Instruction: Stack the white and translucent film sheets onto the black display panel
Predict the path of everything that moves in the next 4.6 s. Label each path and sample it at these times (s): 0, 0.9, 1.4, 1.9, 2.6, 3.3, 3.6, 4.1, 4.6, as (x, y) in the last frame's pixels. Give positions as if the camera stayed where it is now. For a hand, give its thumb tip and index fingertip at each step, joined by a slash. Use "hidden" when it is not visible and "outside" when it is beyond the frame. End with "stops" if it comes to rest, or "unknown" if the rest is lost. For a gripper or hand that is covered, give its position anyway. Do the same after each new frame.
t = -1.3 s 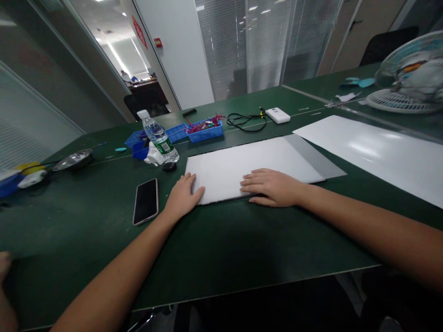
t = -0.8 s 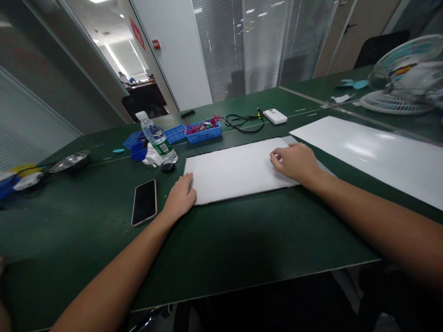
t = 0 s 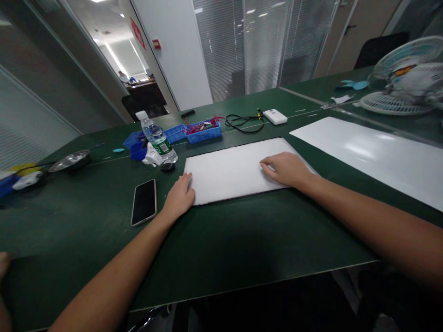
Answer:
glossy white sheet: (377, 155) (377, 155) (375, 155) (368, 156) (309, 155) (271, 163) (271, 163) (259, 166) (248, 168)
left hand: (190, 188)/(190, 175) (192, 187)/(190, 177) (194, 186)/(191, 177) (194, 186)/(191, 177) (194, 186)/(191, 177) (194, 186)/(191, 177) (195, 186)/(191, 177) (198, 183)/(192, 177) (197, 186)/(191, 176)
right hand: (262, 165)/(261, 165) (267, 161)/(263, 157) (308, 145)/(318, 143) (311, 143)/(318, 138) (265, 159)/(259, 149) (252, 190)/(240, 178) (264, 161)/(264, 161) (256, 170)/(258, 172) (254, 178)/(247, 172)

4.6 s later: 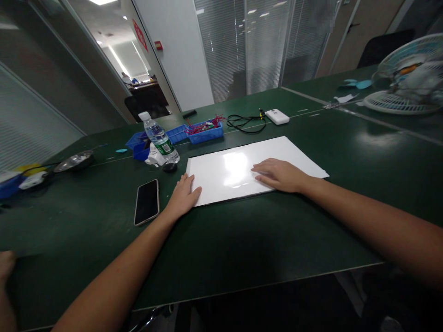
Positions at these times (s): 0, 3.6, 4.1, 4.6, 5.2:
glossy white sheet: (251, 169) (248, 164) (245, 165) (244, 166) (235, 164)
left hand: (199, 187)/(193, 176) (221, 203)/(226, 190) (213, 196)/(216, 196) (213, 196)/(220, 192) (212, 195)/(220, 190)
right hand: (256, 178)/(249, 172) (296, 150)/(292, 142) (295, 147)/(291, 139) (298, 147)/(294, 142) (248, 189)/(238, 184)

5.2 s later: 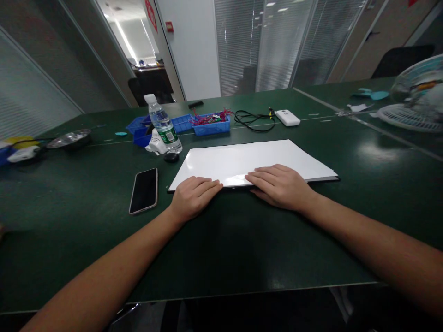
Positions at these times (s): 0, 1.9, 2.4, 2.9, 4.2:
black display panel: (248, 166) (354, 138) hidden hidden (248, 177)
glossy white sheet: (248, 162) (350, 134) (358, 138) (372, 146) (373, 147)
left hand: (215, 192)/(224, 187) (208, 181)/(211, 180) (207, 181)/(211, 180) (196, 167)/(204, 173) (206, 181)/(209, 172)
right hand: (253, 190)/(243, 183) (398, 162)/(392, 151) unknown

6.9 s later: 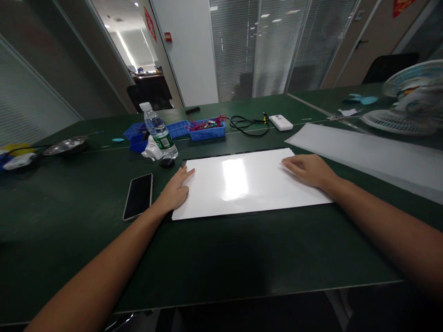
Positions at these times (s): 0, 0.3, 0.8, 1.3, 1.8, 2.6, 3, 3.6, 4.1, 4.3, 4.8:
translucent film sheet: (374, 155) (374, 155) (374, 155) (371, 158) (313, 160) (257, 173) (250, 179) (243, 181) stops
left hand: (186, 189)/(194, 170) (191, 184)/(192, 174) (191, 187)/(191, 173) (192, 187)/(193, 173) (193, 185)/(191, 174) (197, 182)/(190, 173) (198, 184)/(190, 173) (186, 188)/(189, 171) stops
right hand: (284, 163)/(280, 164) (283, 169)/(278, 169) (302, 157)/(297, 150) (330, 148)/(335, 154) (290, 163)/(290, 164) (279, 171)/(275, 170) (272, 182)/(266, 181) (273, 189)/(259, 180) (277, 171)/(274, 173) stops

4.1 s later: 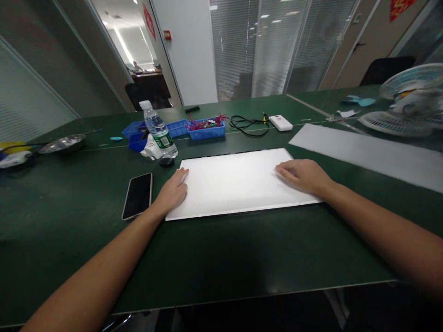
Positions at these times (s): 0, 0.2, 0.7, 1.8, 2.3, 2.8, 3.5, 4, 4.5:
translucent film sheet: (374, 153) (374, 153) (374, 153) (371, 157) (371, 157) (302, 168) (271, 176) (262, 176) (249, 181)
left hand: (184, 186)/(188, 171) (188, 182)/(188, 171) (187, 184)/(189, 171) (194, 184)/(191, 173) stops
right hand: (277, 170)/(274, 172) (276, 171)/(273, 173) (276, 172)/(272, 173) (315, 154)/(322, 151) (325, 146)/(328, 146) (272, 180)/(273, 181) (264, 196)/(257, 191) (280, 170)/(278, 171) (270, 178)/(265, 174)

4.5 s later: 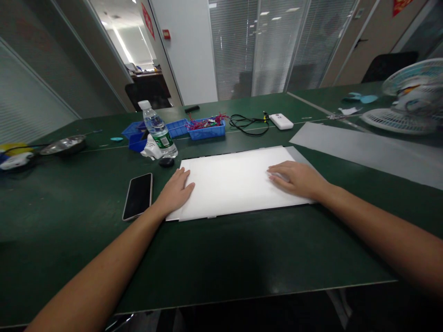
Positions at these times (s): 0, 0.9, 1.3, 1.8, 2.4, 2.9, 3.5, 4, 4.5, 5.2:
translucent film sheet: (374, 150) (374, 150) (374, 150) (374, 150) (374, 150) (374, 150) (377, 155) (378, 153) (313, 167) (274, 177)
left hand: (193, 183)/(189, 172) (183, 183)/(189, 171) (190, 181)/(189, 172) (190, 181)/(188, 173) (190, 181)/(190, 173) (189, 182)/(190, 173) (190, 182)/(190, 173) (192, 182)/(189, 174) stops
right hand: (271, 177)/(266, 173) (277, 174)/(271, 176) (277, 173)/(272, 174) (273, 211)/(256, 187) (273, 209)/(257, 188) (276, 183)/(267, 174) (323, 156)/(330, 148) (340, 145)/(343, 146) (282, 167)/(282, 166) (263, 190)/(258, 178)

